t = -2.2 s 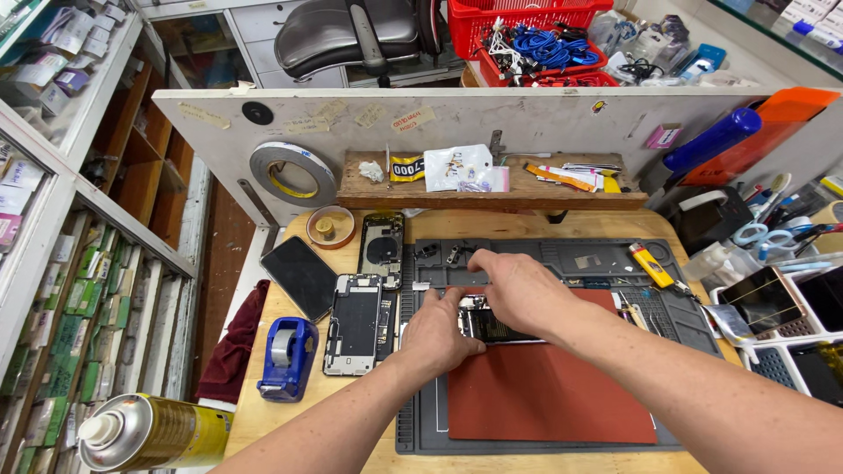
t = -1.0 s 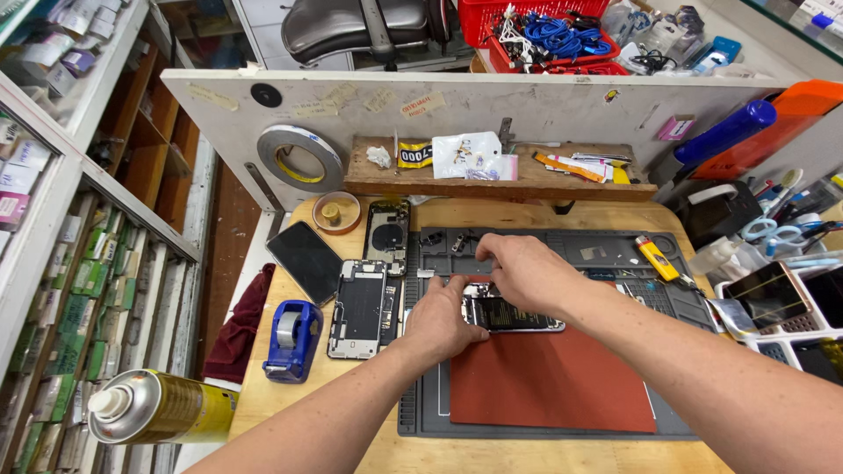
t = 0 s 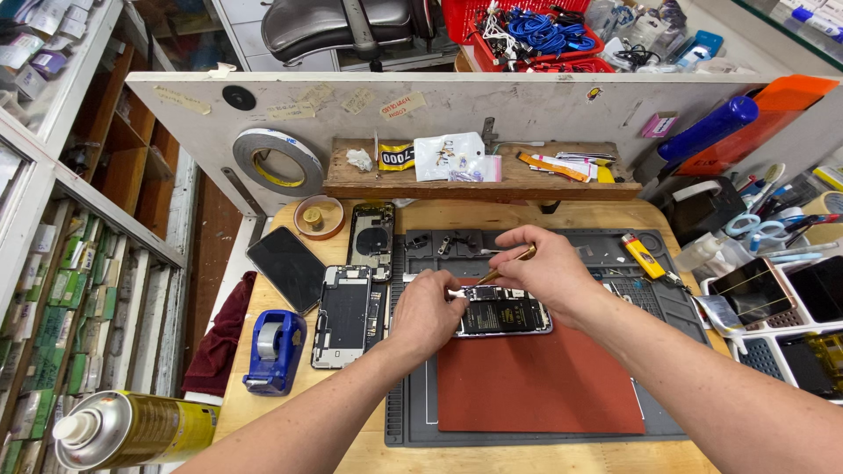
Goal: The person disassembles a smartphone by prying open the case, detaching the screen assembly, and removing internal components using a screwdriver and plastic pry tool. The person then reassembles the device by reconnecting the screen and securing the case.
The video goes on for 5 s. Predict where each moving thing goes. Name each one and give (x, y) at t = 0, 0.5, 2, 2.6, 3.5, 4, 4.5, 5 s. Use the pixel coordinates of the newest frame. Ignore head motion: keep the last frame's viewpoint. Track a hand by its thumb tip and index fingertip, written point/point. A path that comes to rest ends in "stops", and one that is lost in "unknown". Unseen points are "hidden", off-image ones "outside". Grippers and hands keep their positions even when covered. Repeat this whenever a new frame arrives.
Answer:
gold precision screwdriver: (506, 266) (533, 257) (609, 291) (583, 341) (618, 376) (618, 343) (639, 293) (675, 314)
left hand: (463, 301)/(453, 293) (441, 269)/(443, 266) (478, 355)/(455, 298) (521, 349)/(512, 309) (506, 339)/(502, 339) (417, 341)/(421, 330) (460, 340)/(448, 291) (479, 356)/(458, 300)
right hand: (499, 266)/(498, 246) (520, 257)/(520, 240) (595, 295)/(593, 288) (561, 346)/(562, 339) (567, 334)/(561, 335) (569, 314)/(574, 334) (619, 297)/(631, 295) (657, 317)/(668, 313)

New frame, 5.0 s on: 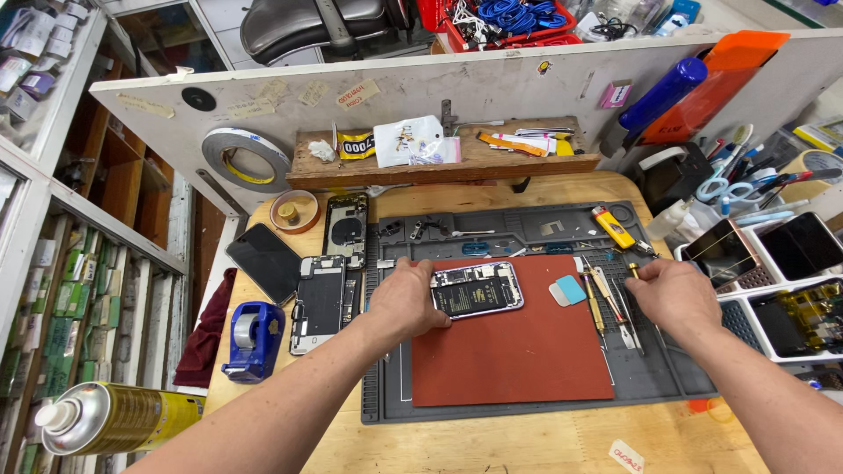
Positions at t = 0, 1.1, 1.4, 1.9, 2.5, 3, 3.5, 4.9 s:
opened smartphone with exposed battery: (473, 291) (452, 292) (460, 296) (451, 296) (451, 287) (459, 291) (474, 291) (471, 292)
gold precision screwdriver: (636, 274) (615, 288) stops
left hand: (447, 329)/(427, 278) (442, 328)/(421, 274) (443, 327)/(422, 270) (444, 327)/(423, 273) (444, 322)/(417, 271) (443, 326)/(414, 278) (446, 305)/(431, 265) (452, 308)/(432, 264)
right hand: (630, 281)/(642, 277) (452, 278)/(424, 247) (450, 273)/(423, 242) (451, 279)/(437, 248) (447, 278)/(427, 250) (446, 273)/(432, 246) (508, 280)/(504, 269) (495, 322)/(501, 254)

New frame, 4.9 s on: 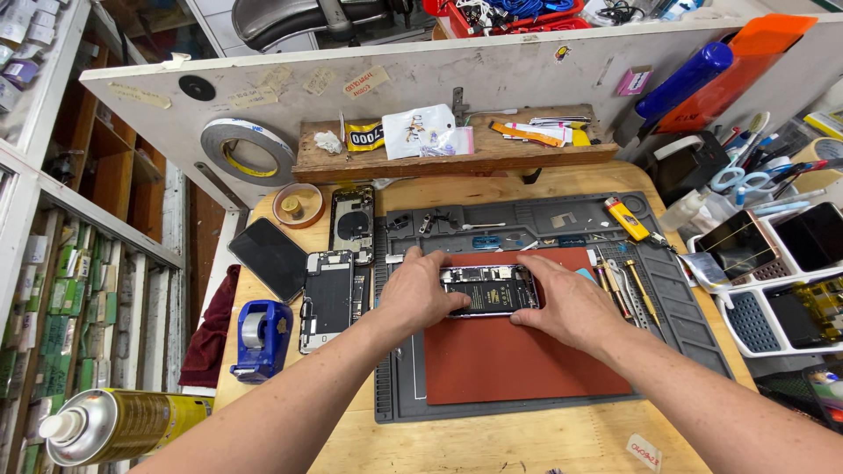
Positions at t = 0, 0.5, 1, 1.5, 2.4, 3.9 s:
brass screwdriver with purple band: (606, 283) (606, 283) (606, 283) (617, 255) (536, 243) (539, 256)
left hand: (468, 308)/(446, 263) (466, 327)/(446, 266) (467, 324)/(447, 262) (467, 323)/(446, 260) (519, 272)/(531, 274) (439, 270)/(436, 254)
right hand: (513, 321)/(517, 252) (574, 264)/(577, 254) (597, 297)/(612, 297) (606, 253)/(610, 258) (550, 254)/(545, 231) (539, 245)/(539, 236)

